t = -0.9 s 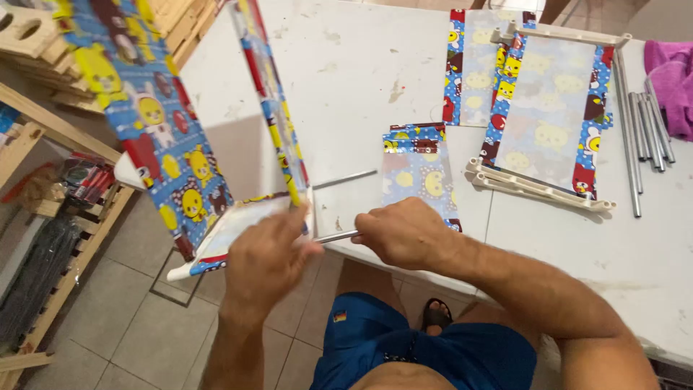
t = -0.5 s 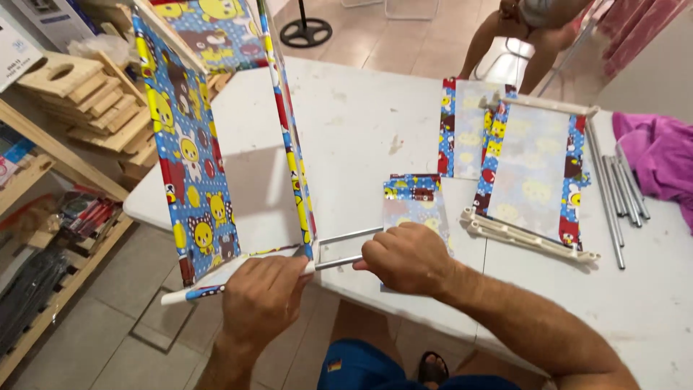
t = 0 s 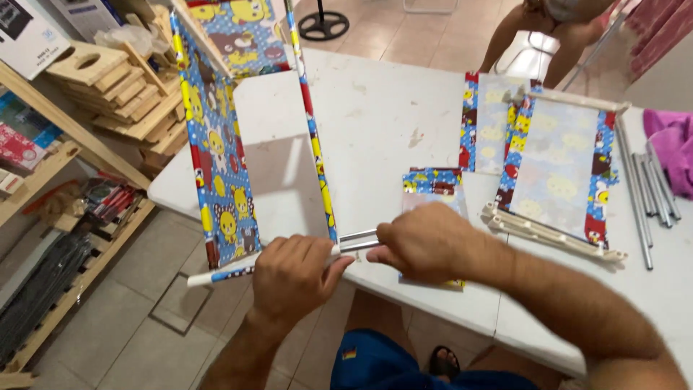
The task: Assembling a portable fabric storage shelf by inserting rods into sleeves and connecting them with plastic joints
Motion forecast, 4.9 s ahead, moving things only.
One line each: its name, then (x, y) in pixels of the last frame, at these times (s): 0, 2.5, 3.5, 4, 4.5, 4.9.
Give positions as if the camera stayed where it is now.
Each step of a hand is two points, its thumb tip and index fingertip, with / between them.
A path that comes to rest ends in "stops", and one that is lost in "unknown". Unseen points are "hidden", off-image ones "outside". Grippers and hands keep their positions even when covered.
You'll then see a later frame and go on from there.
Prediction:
large cartoon fabric shelf panel with plastic end bars: (220, 163) (270, 144) (270, 96) (346, 91) (420, 97) (521, 133)
large cartoon fabric shelf panel with plastic end bars: (312, 125) (337, 157) (334, 111) (401, 105) (552, 118) outside
small cartoon fabric sleeve: (244, 32) hidden (295, 57) (308, 78) (338, 123) hidden
small cartoon fabric sleeve: (238, 269) (273, 196) (266, 173) (314, 121) (451, 123) (582, 151)
short metal rod: (366, 246) (519, 189) (352, 233) (361, 252) (419, 259) (466, 297)
short metal rod: (360, 235) (377, 230) (348, 217) (353, 225) (413, 231) (455, 258)
short metal rod: hidden hidden (260, 152) (253, 51) (294, 15) (319, 15)
right hand: (372, 253)/(397, 247) (498, 169)/(500, 177) (363, 222)/(362, 221) (379, 221)/(375, 222) (431, 230)/(439, 230) (470, 251)/(476, 239)

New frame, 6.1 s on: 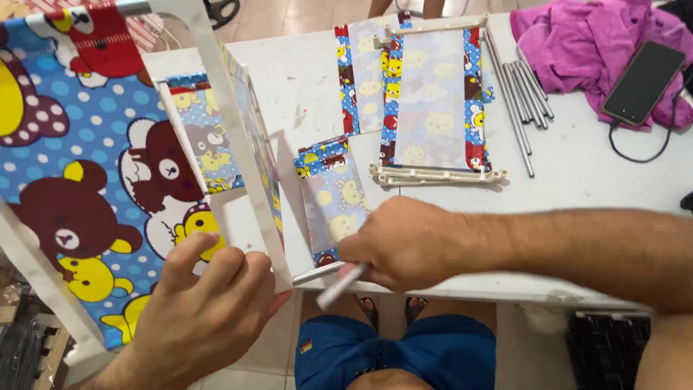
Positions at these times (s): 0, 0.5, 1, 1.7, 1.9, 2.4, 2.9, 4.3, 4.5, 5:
large cartoon fabric shelf panel with plastic end bars: (154, 147) (177, 137) (233, 132) hidden hidden hidden hidden outside outside outside
large cartoon fabric shelf panel with plastic end bars: (254, 157) (273, 142) (329, 148) (248, 155) (234, 158) (218, 146) outside outside outside outside
small cartoon fabric sleeve: (206, 135) (200, 133) (218, 135) hidden hidden hidden hidden (111, 151) (63, 144) (103, 149)
small cartoon fabric sleeve: (97, 184) (120, 192) (204, 190) (176, 236) (166, 234) (151, 234) hidden hidden outside hidden
short metal rod: (344, 284) (358, 284) (354, 286) (518, 82) (521, 82) hidden hidden hidden hidden hidden
short metal rod: (322, 272) (328, 274) (330, 286) (529, 80) (529, 77) hidden hidden hidden hidden hidden
short metal rod: (119, 10) (106, 27) (146, 49) hidden hidden hidden hidden hidden hidden hidden
left hand: (286, 280)/(256, 279) (295, 286)/(262, 286) (292, 286)/(267, 290) (251, 299)/(200, 310) (255, 313)/(208, 308) (262, 306)/(227, 308) (183, 305)/(199, 287) (118, 300)/(71, 254) (85, 213)/(46, 196) (209, 320)/(203, 322)
right hand: (347, 273)/(366, 259) (368, 270)/(377, 264) (374, 285)/(379, 269) (513, 96)/(516, 106) (515, 93)/(527, 101) (534, 81)/(533, 75) (291, 312)/(266, 278) (233, 307)/(227, 298) (238, 312)/(237, 303) (236, 314)/(245, 297)

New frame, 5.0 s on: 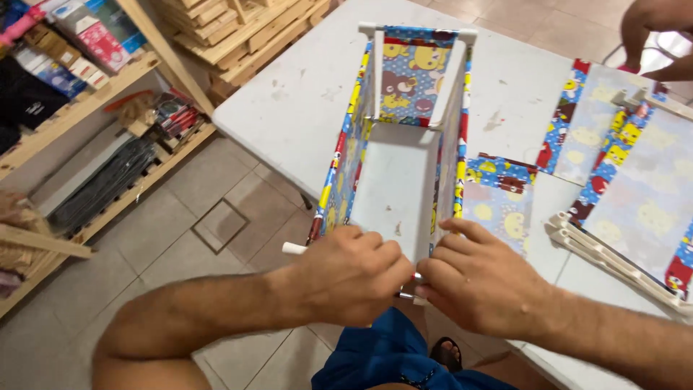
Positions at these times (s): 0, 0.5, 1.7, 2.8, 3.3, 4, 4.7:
large cartoon fabric shelf panel with plastic end bars: (344, 152) (334, 157) (356, 102) (347, 124) (342, 127) hidden hidden
large cartoon fabric shelf panel with plastic end bars: (455, 157) (437, 159) (515, 103) (447, 124) (443, 132) (458, 123) (473, 124)
small cartoon fabric sleeve: (412, 76) (400, 81) hidden (395, 251) (392, 249) (360, 186) (360, 131)
left hand: (393, 276)/(386, 275) (392, 279)/(392, 277) (330, 129)/(314, 130) (402, 218)/(392, 226) (401, 220)/(395, 221) unknown
right hand: (415, 287)/(429, 277) (416, 293)/(430, 299) (501, 116)/(569, 79) (415, 225)/(433, 229) (439, 230)/(430, 225) (429, 249)/(428, 239) (431, 264)/(443, 268)

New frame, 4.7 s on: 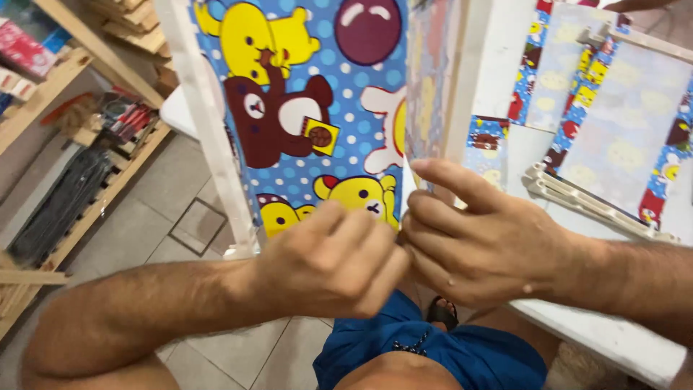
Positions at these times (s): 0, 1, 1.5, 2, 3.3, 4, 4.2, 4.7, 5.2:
large cartoon fabric shelf panel with plastic end bars: hidden (328, 39) (295, 52) (306, 55) (298, 109) (321, 112) (294, 106) (301, 109) (315, 110)
large cartoon fabric shelf panel with plastic end bars: (439, 81) (501, 50) (501, 3) outside (620, 127) stops
small cartoon fabric sleeve: (314, 108) (258, 65) (218, 80) (246, 95) (319, 194) (400, 191) (461, 182) (482, 177) (477, 192)
small cartoon fabric sleeve: hidden (378, 48) (363, 31) (366, 31) hidden (377, 58) (366, 53) (365, 53) (372, 55)
short metal rod: hidden (352, 214) (334, 199) (358, 216) hidden (357, 218) (360, 212) (363, 216) (371, 222)
short metal rod: hidden hidden hidden hidden hidden (351, 171) (289, 151) (314, 167) (340, 177)
left hand: (398, 246)/(368, 268) (345, 197)/(306, 225) (320, 180)/(295, 212) (345, 205)/(316, 230) (286, 202)/(250, 200) (305, 189)/(307, 181) (265, 182)/(272, 177) (280, 192)/(282, 183) (296, 204)/(302, 197)
right hand: (412, 242)/(427, 242) (467, 132)/(454, 140) (571, 35)/(562, 25) outside (367, 235)/(372, 183) (422, 186)/(430, 190) (502, 160)/(498, 154) (505, 197)/(503, 193) (508, 213)/(495, 214)

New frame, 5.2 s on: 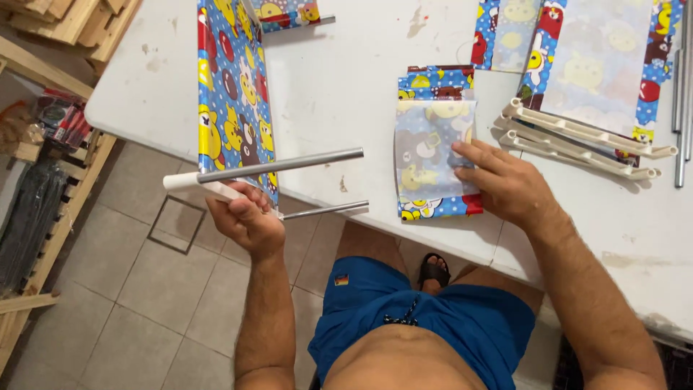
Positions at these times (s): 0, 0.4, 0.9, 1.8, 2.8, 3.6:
large cartoon fabric shelf panel with plastic end bars: (235, 92) (239, 92) (271, 92) (315, 102) (282, 128) (283, 119)
small cartoon fabric sleeve: (436, 157) (437, 137) stops
small cartoon fabric sleeve: (288, 14) (281, 18) (332, 30) (350, 38) (296, 49) (287, 42)
short metal rod: (325, 209) (330, 209) (346, 237) (363, 225) (397, 201) (386, 237)
short metal rod: (281, 165) (301, 158) (346, 141) (355, 7) (380, 223) (380, 217)
left hand: (232, 205)/(246, 193) (249, 203)/(260, 192) (279, 208)/(281, 196) (339, 204)/(324, 199) (336, 246)/(311, 230) (344, 216)/(346, 217)
right hand: (474, 174)/(460, 177) (492, 177)/(458, 160) (368, 235)/(379, 238) (364, 227)/(396, 231) (412, 217)/(441, 221) (388, 213)/(420, 210)

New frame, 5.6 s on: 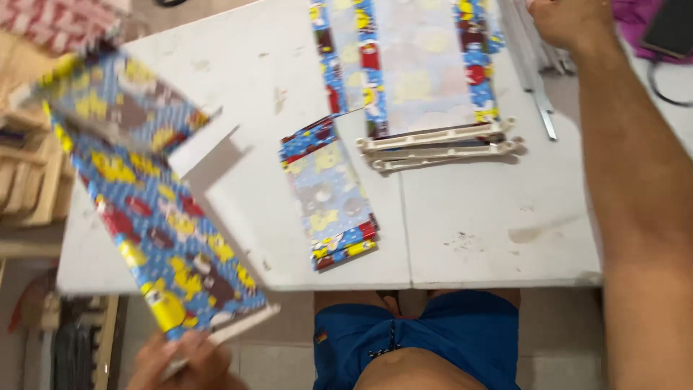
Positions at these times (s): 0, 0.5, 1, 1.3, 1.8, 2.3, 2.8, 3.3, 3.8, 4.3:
large cartoon fabric shelf panel with plastic end bars: (162, 227) (174, 235) (40, 219) (31, 204) (117, 221) (65, 267) (85, 268) (151, 253) (110, 287) (17, 325)
small cartoon fabric sleeve: (130, 103) (133, 112) (137, 127) (154, 238) (222, 276) (289, 147) (327, 187) (297, 204) stops
short metal rod: hidden hidden hidden (72, 180) (201, 258) (62, 288) (122, 280) (264, 308) (239, 313) (269, 311)
short metal rod: hidden hidden hidden (233, 286) (245, 318) (204, 305) (220, 311) (226, 368) (203, 382) (261, 305)
left hand: (182, 341)/(172, 349) outside (140, 285)/(126, 267) (64, 311)/(98, 265) (156, 318)/(170, 300) (60, 349)/(77, 331) (99, 346)/(122, 337) (206, 357)/(206, 329) (163, 373)/(206, 350) (78, 389)/(126, 352)

